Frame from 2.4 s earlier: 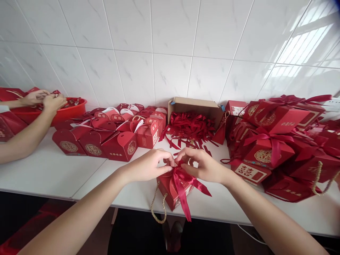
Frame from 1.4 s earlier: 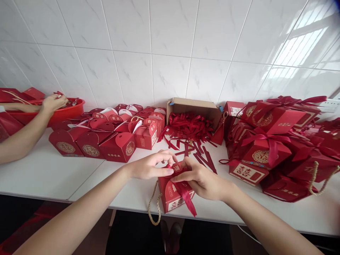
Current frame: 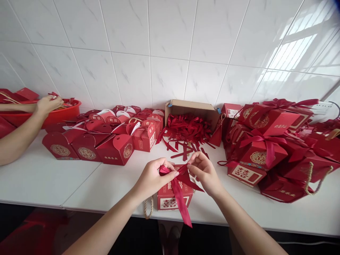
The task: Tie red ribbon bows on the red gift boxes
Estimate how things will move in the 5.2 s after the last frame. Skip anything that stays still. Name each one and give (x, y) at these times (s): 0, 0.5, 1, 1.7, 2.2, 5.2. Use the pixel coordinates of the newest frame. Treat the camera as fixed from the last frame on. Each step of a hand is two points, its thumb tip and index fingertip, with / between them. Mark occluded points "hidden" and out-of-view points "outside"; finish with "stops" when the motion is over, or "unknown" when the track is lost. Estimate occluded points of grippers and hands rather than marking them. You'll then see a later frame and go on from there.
red gift box with gold rope handles: (175, 193) (173, 193) (172, 193) (174, 192) (173, 193) (303, 131)
left hand: (178, 172)/(173, 173) (178, 171)/(174, 173) (179, 172)/(168, 176) (180, 173)/(171, 176) (180, 173)/(171, 177) (131, 151)/(119, 148)
right hand: (187, 164)/(192, 162) (180, 170)/(183, 159) (179, 169)/(185, 161) (184, 162)/(187, 165) (181, 170)/(189, 174) (238, 176)/(235, 161)

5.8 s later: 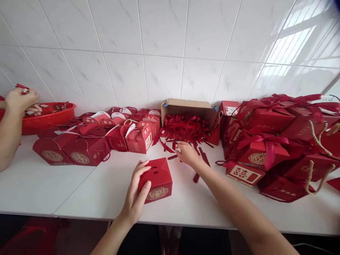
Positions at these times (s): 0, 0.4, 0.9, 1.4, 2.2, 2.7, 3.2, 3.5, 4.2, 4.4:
red gift box with round gold emblem: (156, 181) (156, 180) (157, 182) (156, 181) (158, 189) (160, 185) (162, 183) (158, 181) stops
red satin ribbon: hidden (179, 145) (196, 117) (229, 118) (196, 229) (192, 212) (188, 205) (182, 197) (189, 166) (157, 192)
left hand: (147, 181)/(150, 166) (149, 182)/(155, 173) (150, 181)/(155, 173) (149, 182)/(155, 173) (153, 183)/(159, 171) (158, 176)/(162, 165) (162, 169)/(166, 170) (162, 153)/(163, 161) (140, 172)/(138, 164) (138, 171)/(134, 166)
right hand: (177, 149)/(176, 149) (175, 138)/(174, 142) (219, 87)/(218, 90) (339, 12)/(330, 19) (175, 176)/(178, 168) (171, 171)/(172, 164) (170, 169)/(170, 165) (166, 158)/(165, 154) (190, 141)/(194, 152) (159, 166)/(163, 173)

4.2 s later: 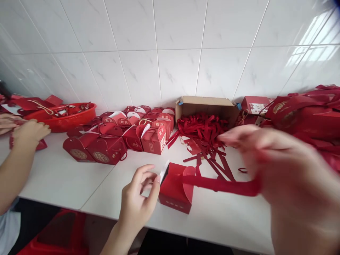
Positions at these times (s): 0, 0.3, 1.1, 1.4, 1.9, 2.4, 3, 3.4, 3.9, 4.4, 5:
red satin ribbon: (223, 186) (178, 204) (182, 207) (184, 206) (178, 186) (192, 178) (183, 177) (185, 178) (180, 176) (178, 173) (174, 175)
left hand: (159, 179)/(156, 170) (156, 177)/(152, 171) (157, 180)/(151, 173) (158, 181)/(155, 173) (152, 181)/(151, 167) unknown
right hand: (223, 153)/(227, 167) (179, 174)/(184, 183) (174, 175)/(180, 183) (172, 172)/(173, 179) (175, 166)/(173, 169) (201, 183)/(200, 180) (205, 180)/(211, 183) (198, 191)/(192, 192) (215, 172)/(211, 175) (229, 168)/(224, 166) (221, 143)/(213, 138)

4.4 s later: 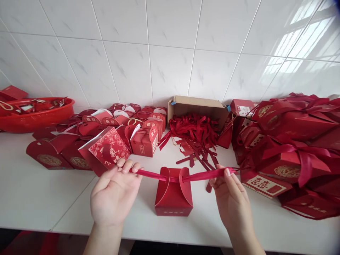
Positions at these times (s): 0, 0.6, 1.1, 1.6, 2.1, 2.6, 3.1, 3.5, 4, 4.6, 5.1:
red gift box with round gold emblem: (174, 192) (174, 192) (174, 192) (174, 192) (174, 192) (174, 192) (171, 188) (169, 190) (172, 186) (175, 184) (175, 191)
red satin ribbon: (175, 179) (173, 184) (174, 189) (175, 159) (172, 151) (177, 155) (172, 176) (170, 177) (173, 176) (175, 177) (176, 182)
left hand: (120, 167)/(117, 168) (117, 143)/(116, 155) (164, 129)/(167, 151) (179, 141)/(178, 157) (167, 143)/(167, 155) (146, 160)/(147, 133) (110, 176)/(111, 171) (154, 175)/(150, 163) (164, 172)/(153, 183) (158, 173)/(147, 184) (162, 182)/(160, 171)
right hand: (225, 171)/(219, 168) (221, 147)/(212, 141) (184, 126)/(176, 135) (183, 133)/(178, 155) (187, 150)/(172, 149) (209, 161)/(203, 171) (234, 190)/(234, 199) (189, 184)/(187, 171) (186, 166)/(194, 184) (188, 176)/(201, 183) (204, 183)/(197, 184)

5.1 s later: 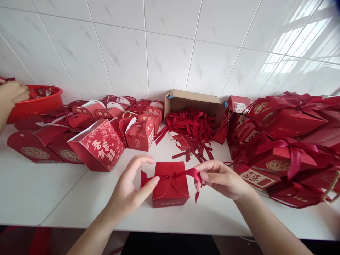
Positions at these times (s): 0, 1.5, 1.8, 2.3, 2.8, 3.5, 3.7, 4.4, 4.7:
red gift box with round gold emblem: (171, 184) (167, 188) (167, 188) (166, 188) (167, 189) (168, 192) (169, 192) stops
red satin ribbon: (172, 176) (175, 159) (168, 167) (167, 169) (169, 169) (171, 178) (170, 179) (166, 187) (165, 185)
left hand: (157, 176)/(156, 165) (175, 151)/(181, 158) (165, 172)/(164, 169) (162, 173)/(162, 177) (166, 170)/(165, 172) (164, 175)/(169, 175) (165, 176)/(170, 177) (157, 170)/(164, 173) (156, 174)/(164, 176)
right hand: (200, 176)/(193, 178) (166, 177)/(166, 184) (169, 170)/(170, 183) (170, 175)/(167, 172) (168, 176)/(169, 186) (178, 178)/(171, 177) (184, 181)/(177, 174) (179, 181)/(163, 186) (181, 183)/(163, 187)

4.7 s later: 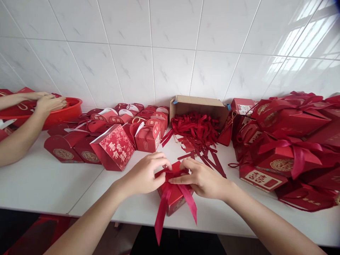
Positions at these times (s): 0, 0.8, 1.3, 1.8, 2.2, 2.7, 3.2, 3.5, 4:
left hand: (163, 172)/(170, 173) (169, 175)/(165, 179) (172, 171)/(163, 173) unknown
right hand: (185, 180)/(169, 184) (182, 183)/(168, 186) (182, 185)/(169, 188) (185, 182)/(174, 190) (190, 174)/(189, 173) (185, 180)/(188, 173) (185, 171)/(194, 177) (189, 171)/(198, 177) (191, 173)/(201, 179)

